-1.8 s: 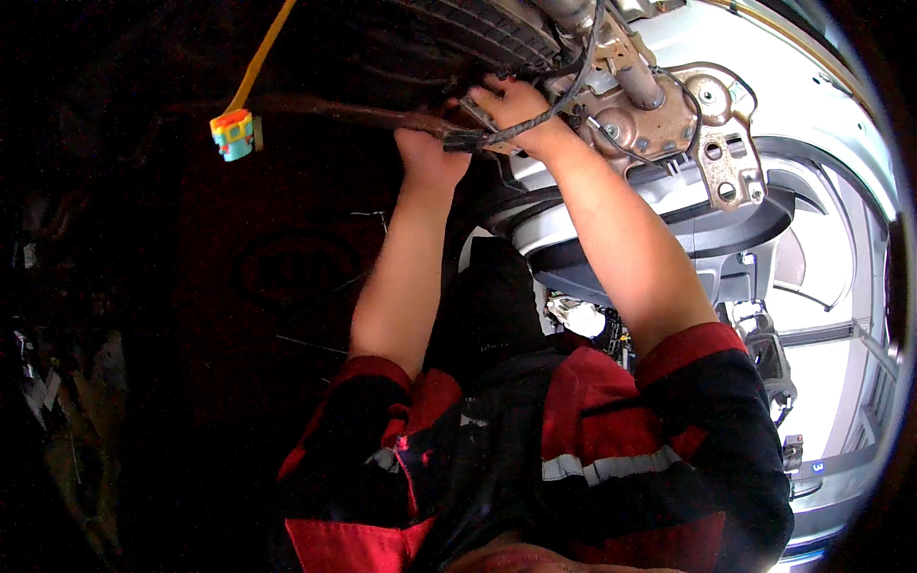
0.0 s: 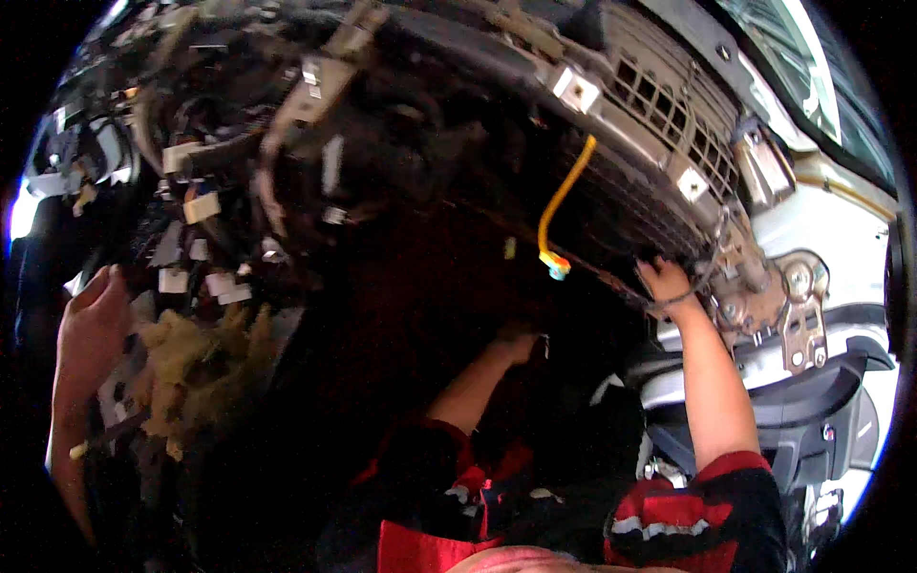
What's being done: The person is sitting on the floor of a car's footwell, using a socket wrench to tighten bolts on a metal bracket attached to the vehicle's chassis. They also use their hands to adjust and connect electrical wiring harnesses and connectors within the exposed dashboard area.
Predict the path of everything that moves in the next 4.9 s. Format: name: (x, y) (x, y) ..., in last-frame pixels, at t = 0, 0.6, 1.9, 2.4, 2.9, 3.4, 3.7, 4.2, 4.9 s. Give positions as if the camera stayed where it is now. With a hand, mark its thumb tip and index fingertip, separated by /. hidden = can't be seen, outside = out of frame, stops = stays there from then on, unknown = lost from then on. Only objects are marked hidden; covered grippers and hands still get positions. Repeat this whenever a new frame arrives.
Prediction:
small silver L-shaped socket wrench: (545, 340) hidden hidden hidden hidden hidden hidden (625, 277) (630, 278)
left hand: (533, 338)/(540, 327) (596, 286)/(598, 278) (613, 280)/(610, 274) (607, 283)/(606, 275) (615, 282)/(612, 278) (626, 293)/(622, 289) (620, 287)/(617, 282) (620, 283)/(623, 284) (630, 280)/(630, 285)

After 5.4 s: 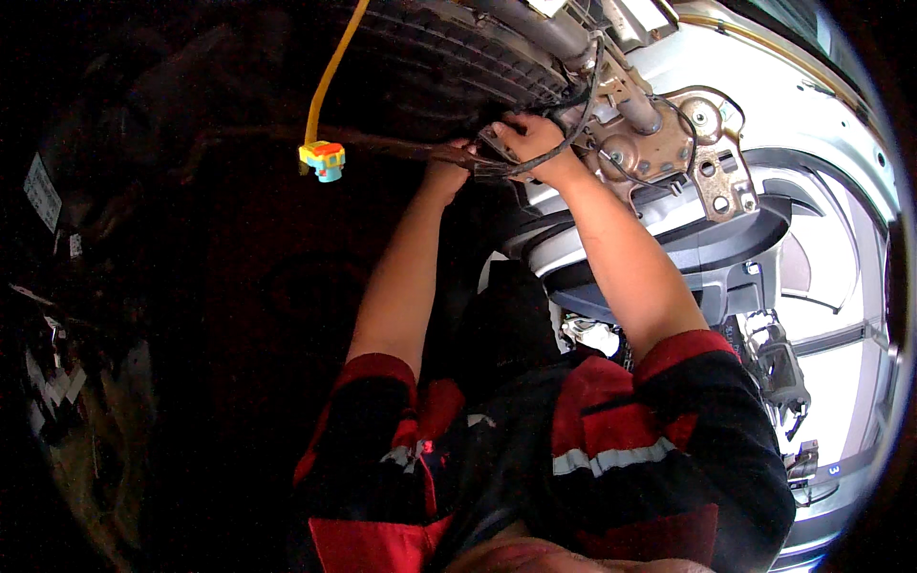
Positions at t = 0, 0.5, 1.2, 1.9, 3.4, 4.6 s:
small silver L-shaped socket wrench: (470, 146) (469, 146) hidden hidden hidden (382, 234)
left hand: (471, 148)/(474, 148) (474, 147)/(477, 146) (490, 150)/(483, 134) (481, 141)/(474, 127) (427, 151)/(424, 136) (360, 233)/(359, 214)
right hand: (491, 129)/(504, 122) (489, 131)/(500, 127) (490, 129)/(501, 127) (482, 123)/(483, 128) (483, 115)/(477, 121) (482, 124)/(484, 119)

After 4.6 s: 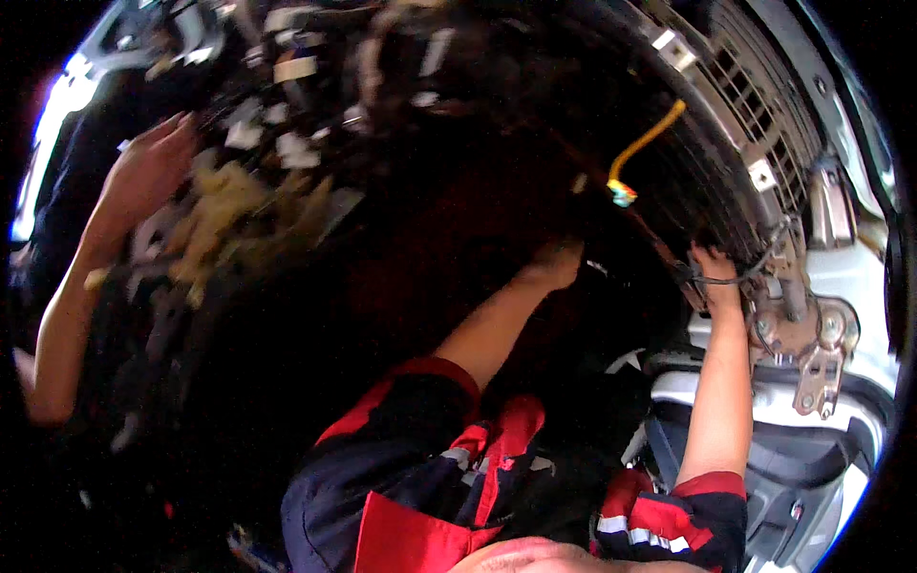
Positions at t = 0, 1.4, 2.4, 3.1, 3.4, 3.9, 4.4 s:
left hand: (570, 260)/(577, 247) (670, 214)/(689, 218) (673, 211)/(702, 211) (673, 209)/(702, 209) (667, 206)/(699, 202) (666, 205)/(702, 207) (666, 202)/(702, 209)
right hand: (697, 245)/(700, 244) (708, 245)/(715, 241) (718, 244)/(719, 243) stops

